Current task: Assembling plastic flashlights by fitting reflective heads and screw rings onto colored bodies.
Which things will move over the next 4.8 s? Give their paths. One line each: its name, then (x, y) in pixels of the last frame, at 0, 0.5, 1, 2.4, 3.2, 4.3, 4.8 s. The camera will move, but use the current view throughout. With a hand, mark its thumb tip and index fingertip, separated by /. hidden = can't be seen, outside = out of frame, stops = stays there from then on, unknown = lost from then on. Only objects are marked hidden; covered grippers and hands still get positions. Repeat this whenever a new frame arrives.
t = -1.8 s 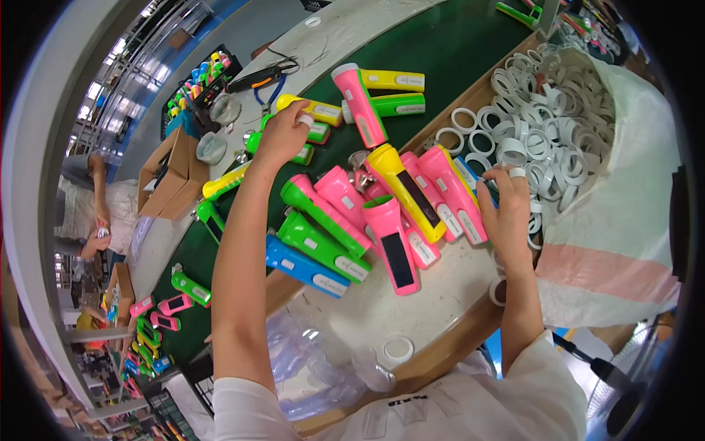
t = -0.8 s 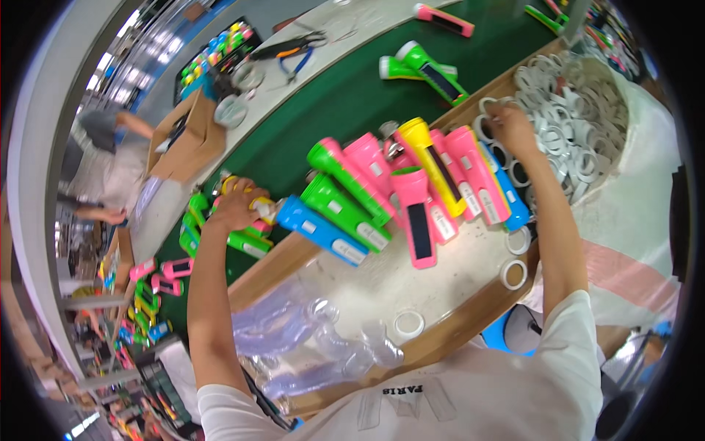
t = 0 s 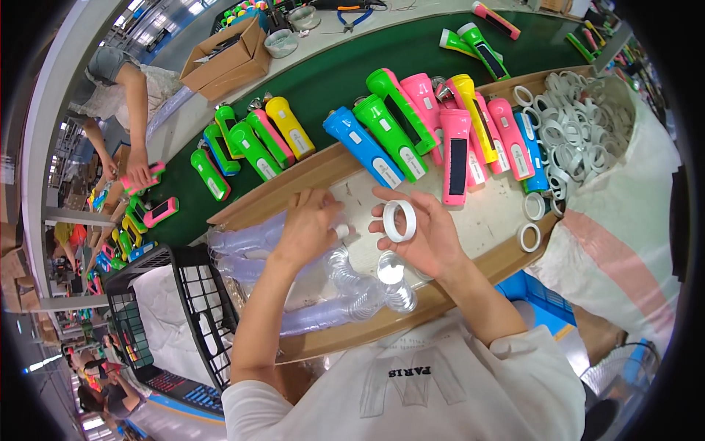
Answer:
yellow and pink flashlight: (290, 127) (290, 127) (293, 111) (342, 267) (381, 264) (408, 312) (424, 270)
white screw ring: (399, 220) (393, 222) (392, 219) (407, 204) (405, 219) hidden hidden
clear lens disc: hidden (393, 222) (392, 219) (407, 204) hidden hidden hidden
left hand: (328, 225)/(337, 216) (368, 196)/(367, 188) (320, 138)/(309, 122) (289, 277)/(312, 253) (345, 306)/(363, 287) (372, 319)/(389, 292) (389, 290)/(396, 258)
right hand: (411, 197)/(378, 191) (408, 187)/(383, 200) (407, 183)/(401, 221) (426, 177)/(393, 190) (418, 206)/(388, 204) (436, 251)/(414, 242) (434, 204)/(417, 219)

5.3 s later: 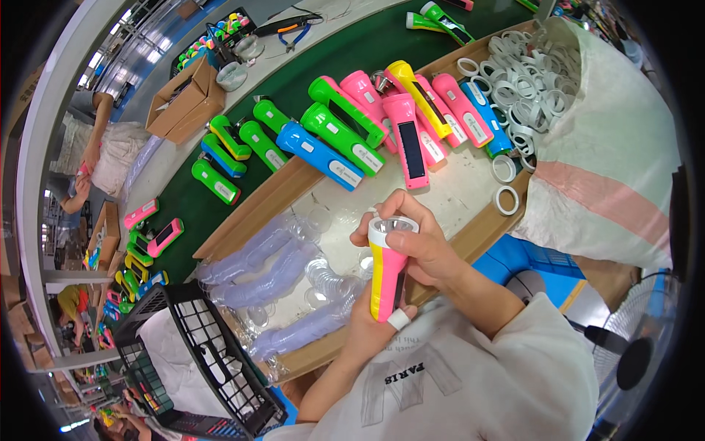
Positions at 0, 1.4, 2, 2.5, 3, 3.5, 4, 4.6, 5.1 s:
yellow and pink flashlight: (388, 273) (408, 262) (408, 275) (400, 254) (439, 284) (380, 225) (360, 59) stops
green and pink flashlight: (271, 117) (271, 117) (271, 117) (271, 117) (271, 117) (271, 117) (271, 117) (271, 117) (295, 103)
white screw ring: (393, 228) (413, 217) (419, 233) (411, 208) (443, 233) (392, 183) hidden hidden (351, 47)
white screw ring: (507, 200) (507, 200) (507, 200) (507, 200) (507, 200) (507, 200) (499, 197) (360, 207) (366, 176)
clear lens disc: (394, 225) (414, 213) (420, 231) (407, 206) (445, 226) hidden hidden hidden hidden
clear lens disc: hidden hidden hidden hidden hidden hidden hidden (359, 208) (367, 180)
left hand: (412, 311)/(393, 278) (427, 305)/(407, 269) (422, 304)/(395, 271) (402, 289)/(393, 260) (430, 339)/(453, 298) (394, 261)/(366, 227) (324, 177)/(319, 157) (369, 227)/(354, 201) (304, 95)/(306, 81)
right hand: (390, 233)/(382, 216) (410, 215)/(401, 205) (410, 246)/(419, 230) (450, 200)/(434, 195) (469, 230)/(444, 226) (462, 203)/(474, 185) (489, 209)/(498, 202) (371, 176)/(359, 197) (384, 151)/(360, 179)

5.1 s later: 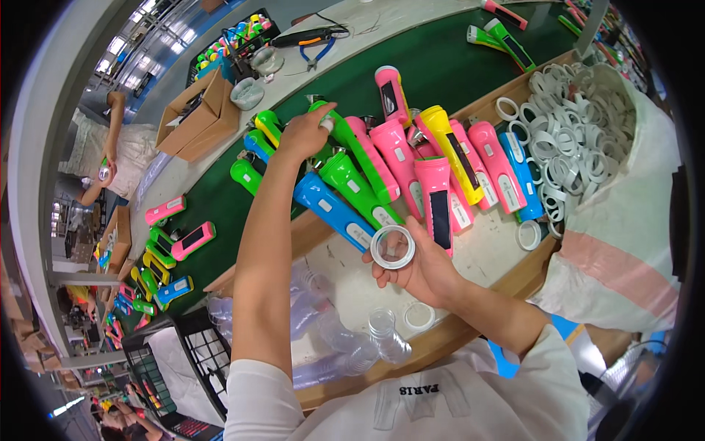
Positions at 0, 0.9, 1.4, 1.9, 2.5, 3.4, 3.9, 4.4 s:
green and pink flashlight: (322, 147) (241, 229) (340, 352) (356, 315) (365, 321) (383, 364) (390, 401) (393, 356)
white screw ring: (392, 247) (387, 263) (382, 272) (389, 266) (397, 295) (410, 342) (410, 331) (409, 319)
clear lens disc: (392, 247) (384, 257) (381, 261) (386, 257) hidden hidden hidden (414, 298)
left hand: (332, 124)/(335, 106) (244, 228)/(239, 195) (331, 352)/(330, 310) (329, 334)/(350, 293) (355, 343)/(373, 308) (377, 368)/(390, 335) (381, 381)/(403, 352) (413, 357)/(392, 315)
right hand: (414, 214)/(386, 246) (402, 227)/(377, 256) (394, 236)/(366, 243) (385, 243)/(365, 242) (385, 290)/(370, 277) (405, 311)/(378, 309) (414, 342)/(391, 340) (411, 310)/(398, 281)

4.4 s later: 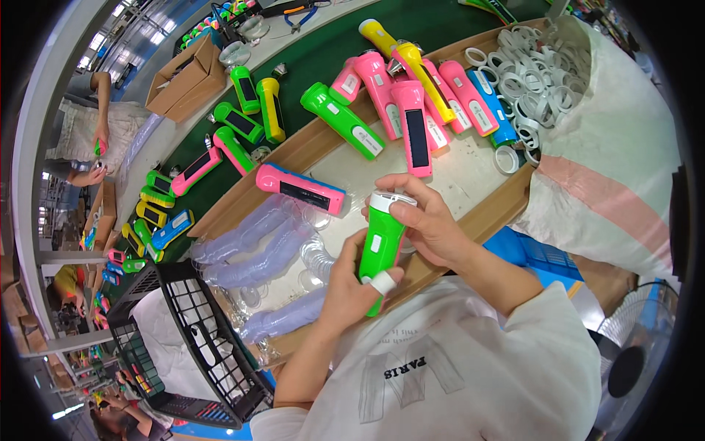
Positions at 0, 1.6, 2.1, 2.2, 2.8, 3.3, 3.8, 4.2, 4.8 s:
green and pink flashlight: (380, 251) (380, 265) (373, 377) (361, 344) (385, 259) (385, 261) (379, 297) (377, 241) (374, 258)
white screw ring: (391, 203) (393, 217) (391, 213) (391, 213) (388, 209) (401, 226) (400, 229) stops
clear lens disc: (394, 197) (398, 211) (395, 208) (395, 208) (391, 204) (403, 223) hidden hidden hidden
left hand: (402, 274)/(375, 230) (392, 299)/(386, 263) (374, 383)/(399, 321) (368, 357)/(381, 287) (404, 290)/(390, 255) (398, 292)/(376, 254) (392, 322)/(384, 273) (351, 276)/(355, 240) (363, 292)/(359, 243)
right hand: (392, 205)/(377, 186) (391, 211)/(367, 201) (431, 384)/(403, 381) (412, 325)/(383, 322) (386, 203)/(380, 198) (397, 241)/(406, 229) (398, 292)/(369, 264) (380, 210)/(371, 225) (385, 207)/(366, 220)

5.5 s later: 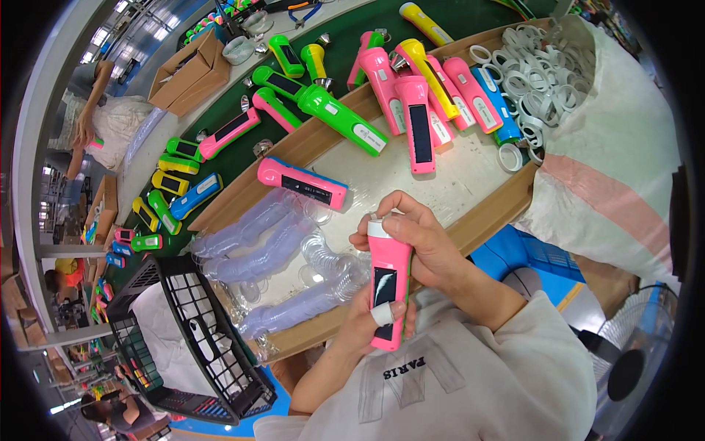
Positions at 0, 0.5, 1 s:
green and pink flashlight: (389, 282) (410, 298) (395, 252)
white screw ring: (388, 227) (413, 240) (406, 202)
clear lens disc: hidden (412, 231) (406, 197)
left hand: (406, 305)/(403, 287) (409, 340)/(433, 303) (404, 286)/(394, 247)
right hand: (387, 218)/(380, 214) (431, 236)/(416, 230) (421, 188)/(399, 185)

